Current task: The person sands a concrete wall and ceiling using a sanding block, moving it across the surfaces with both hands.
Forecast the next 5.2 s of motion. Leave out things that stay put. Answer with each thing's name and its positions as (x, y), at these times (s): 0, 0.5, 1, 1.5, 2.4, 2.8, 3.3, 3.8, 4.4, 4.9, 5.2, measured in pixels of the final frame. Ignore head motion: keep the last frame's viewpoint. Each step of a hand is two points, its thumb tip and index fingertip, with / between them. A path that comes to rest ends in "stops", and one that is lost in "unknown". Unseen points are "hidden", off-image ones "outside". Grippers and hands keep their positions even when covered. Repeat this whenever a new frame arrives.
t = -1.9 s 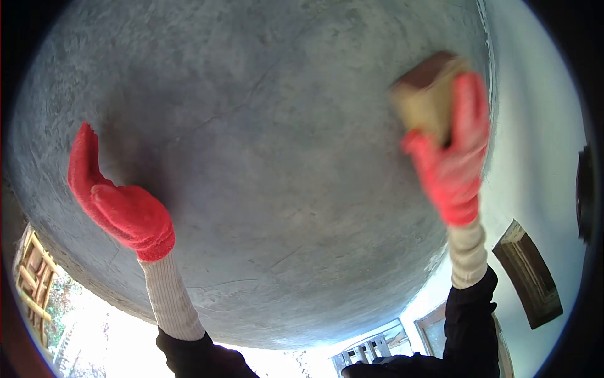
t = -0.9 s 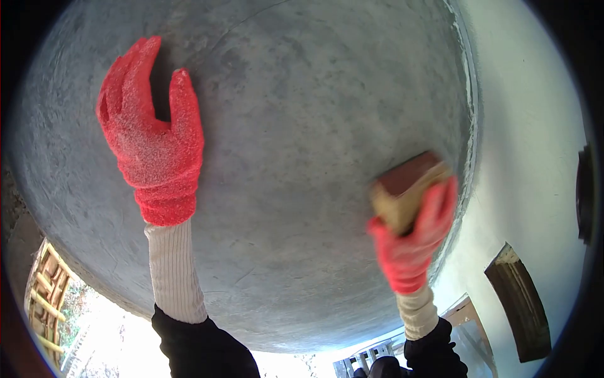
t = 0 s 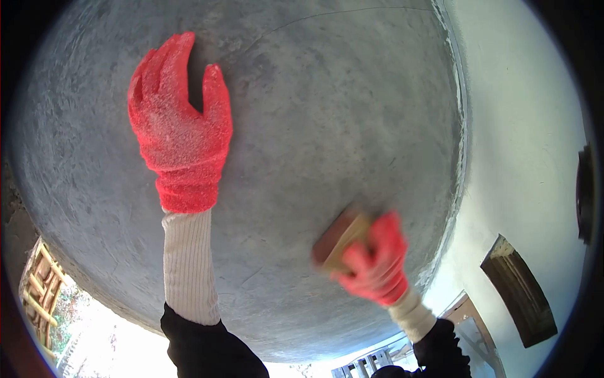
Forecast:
tan and brown sanding block: (343, 240) (335, 249) (331, 271) (329, 275) (414, 178) (419, 140) (412, 135) (400, 158) (393, 149) (417, 123) (400, 223)
right hand: (341, 258)/(352, 243) (341, 260)/(339, 246) (338, 277)/(328, 268) (333, 283)/(327, 276) (397, 206)/(432, 173) (398, 177)/(440, 129) (389, 176)/(431, 120) (380, 196)/(416, 145) (374, 195)/(412, 140) (392, 159)/(440, 104) (383, 234)/(420, 204)

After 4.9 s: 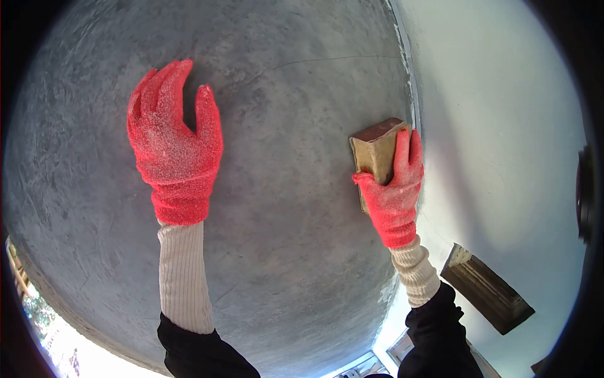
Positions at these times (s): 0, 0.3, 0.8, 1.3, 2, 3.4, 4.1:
tan and brown sanding block: (377, 153) (363, 239) (364, 242) (355, 260) (338, 140) (259, 252) (300, 236)
left hand: (202, 87)/(191, 63) (201, 87)/(188, 63) (201, 87)/(189, 63) (202, 89)/(187, 65) (148, 99)/(133, 72) (117, 116)/(96, 99) (116, 116)/(92, 102)
right hand: (355, 184)/(399, 137) (347, 251)/(380, 220) (346, 255)/(382, 224) (346, 264)/(372, 240) (335, 170)/(346, 123) (282, 264)/(255, 244) (304, 251)/(306, 222)

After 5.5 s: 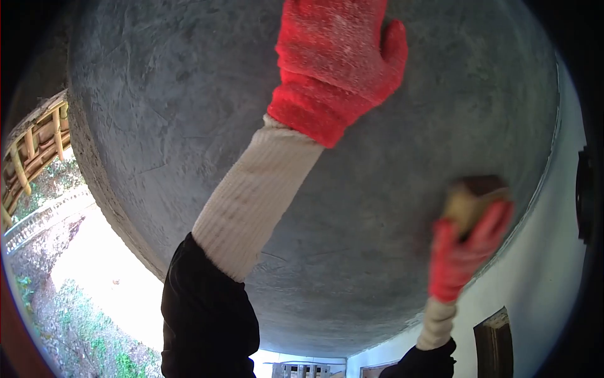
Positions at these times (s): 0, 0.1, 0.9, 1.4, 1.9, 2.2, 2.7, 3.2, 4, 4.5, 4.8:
tan and brown sanding block: (473, 203) (371, 242) (496, 204) (495, 182) (465, 236) (468, 246) (467, 253) (451, 266) (458, 269) (490, 231) (532, 160)
left hand: (394, 21)/outside (392, 24)/outside (393, 28)/outside (383, 27)/outside (386, 21)/outside (387, 19)/outside (375, 15)/outside (373, 13)/outside (475, 130)/(500, 107) (477, 143)/(501, 121) (478, 145)/(500, 120)
right hand: (442, 221)/(484, 201) (381, 259)/(400, 231) (466, 213)/(506, 197) (468, 203)/(493, 182) (454, 250)/(476, 231) (454, 261)/(470, 252) (450, 269)/(471, 259) (437, 280)/(456, 267) (437, 274)/(479, 262) (465, 245)/(508, 225) (513, 175)/(550, 155)

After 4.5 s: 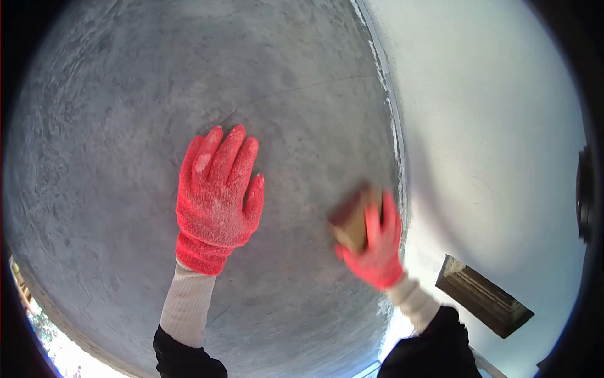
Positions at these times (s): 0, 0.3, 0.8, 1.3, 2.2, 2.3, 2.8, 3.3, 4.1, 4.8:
tan and brown sanding block: (355, 217) (342, 128) (347, 226) (315, 286) (357, 142) (301, 209) (319, 210) (332, 195) (284, 241) (356, 185)
left hand: (249, 173)/(253, 139) (253, 173)/(252, 137) (253, 174)/(254, 139) (252, 179)/(251, 147) (153, 194)/(146, 161) (153, 194)/(146, 161) unknown
right hand: (341, 243)/(366, 202) (332, 158)/(360, 105) (336, 244)/(356, 202) (327, 291)/(309, 279) (328, 166)/(368, 115) (297, 243)/(315, 194) (304, 245)/(321, 213) (313, 225)/(345, 184) (293, 267)/(293, 243) (328, 222)/(357, 179)

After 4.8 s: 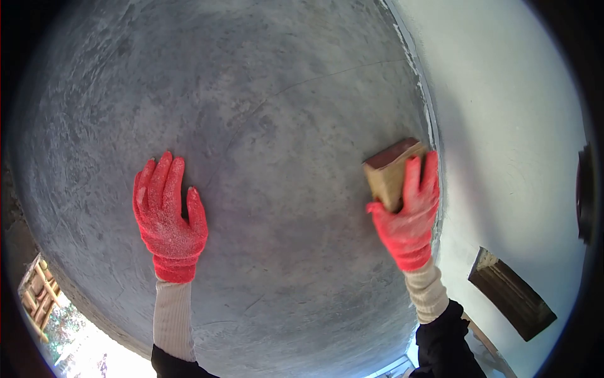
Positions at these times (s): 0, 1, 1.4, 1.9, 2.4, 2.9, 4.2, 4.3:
tan and brown sanding block: (392, 172) (358, 203) (301, 276) (306, 268) (307, 266) (317, 251) (383, 191) (333, 254)
right hand: (364, 211)/(393, 166) (344, 237)/(360, 203) (313, 289)/(298, 279) (320, 278)/(308, 261) (319, 281)/(305, 262) (328, 270)/(316, 251) (363, 216)/(391, 174) (331, 277)/(332, 254)

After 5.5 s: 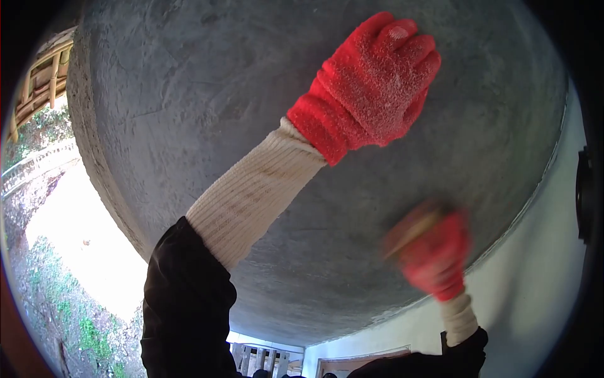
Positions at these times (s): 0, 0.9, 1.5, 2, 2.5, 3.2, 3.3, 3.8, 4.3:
tan and brown sanding block: (415, 232) (512, 151) (490, 169) (394, 250) (420, 222) (391, 259) (412, 233) (387, 257) (470, 178)
left hand: (412, 89)/(417, 68) (415, 91)/(419, 65) (417, 89)/(418, 64) (415, 90)/(416, 65) (414, 90)/(414, 66) (411, 90)/(412, 67) (414, 87)/(416, 66) (414, 84)/(429, 62) (412, 79)/(440, 57)
right hand: (415, 241)/(434, 225) (501, 171)/(531, 141) (478, 193)/(507, 164) (401, 263)/(396, 245) (424, 241)/(440, 221) (398, 264)/(397, 252) (423, 245)/(426, 228) (398, 258)/(410, 237) (459, 197)/(491, 177)

